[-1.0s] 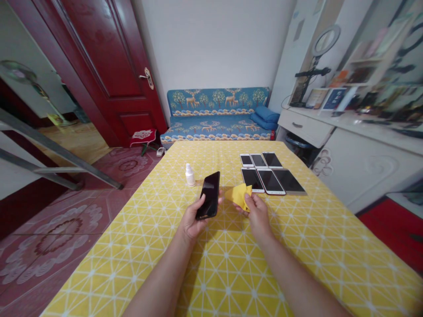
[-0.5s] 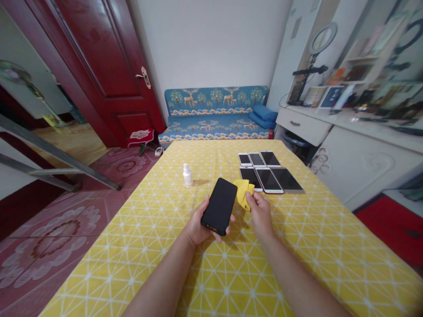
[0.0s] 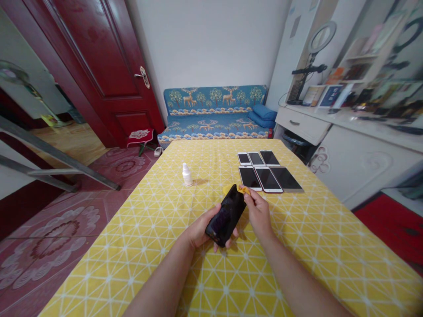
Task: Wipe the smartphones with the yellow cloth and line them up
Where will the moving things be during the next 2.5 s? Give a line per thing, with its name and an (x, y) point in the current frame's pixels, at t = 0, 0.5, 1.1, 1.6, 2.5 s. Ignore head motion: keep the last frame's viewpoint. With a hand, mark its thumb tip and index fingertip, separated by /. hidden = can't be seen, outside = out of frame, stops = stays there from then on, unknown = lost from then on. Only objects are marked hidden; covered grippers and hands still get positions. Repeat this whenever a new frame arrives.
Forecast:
black smartphone: (226, 216) (225, 221) (217, 198) (214, 193) (215, 197)
yellow cloth: (242, 190) (229, 189) (209, 211) (208, 207) (223, 195)
left hand: (219, 203)/(240, 221) (219, 202)/(239, 230) (197, 192)/(224, 201) (196, 191)/(220, 197) (210, 196)/(221, 194)
right hand: (245, 193)/(241, 187) (240, 200)/(229, 192) (219, 219)/(205, 214) (218, 219)/(206, 210) (235, 207)/(220, 197)

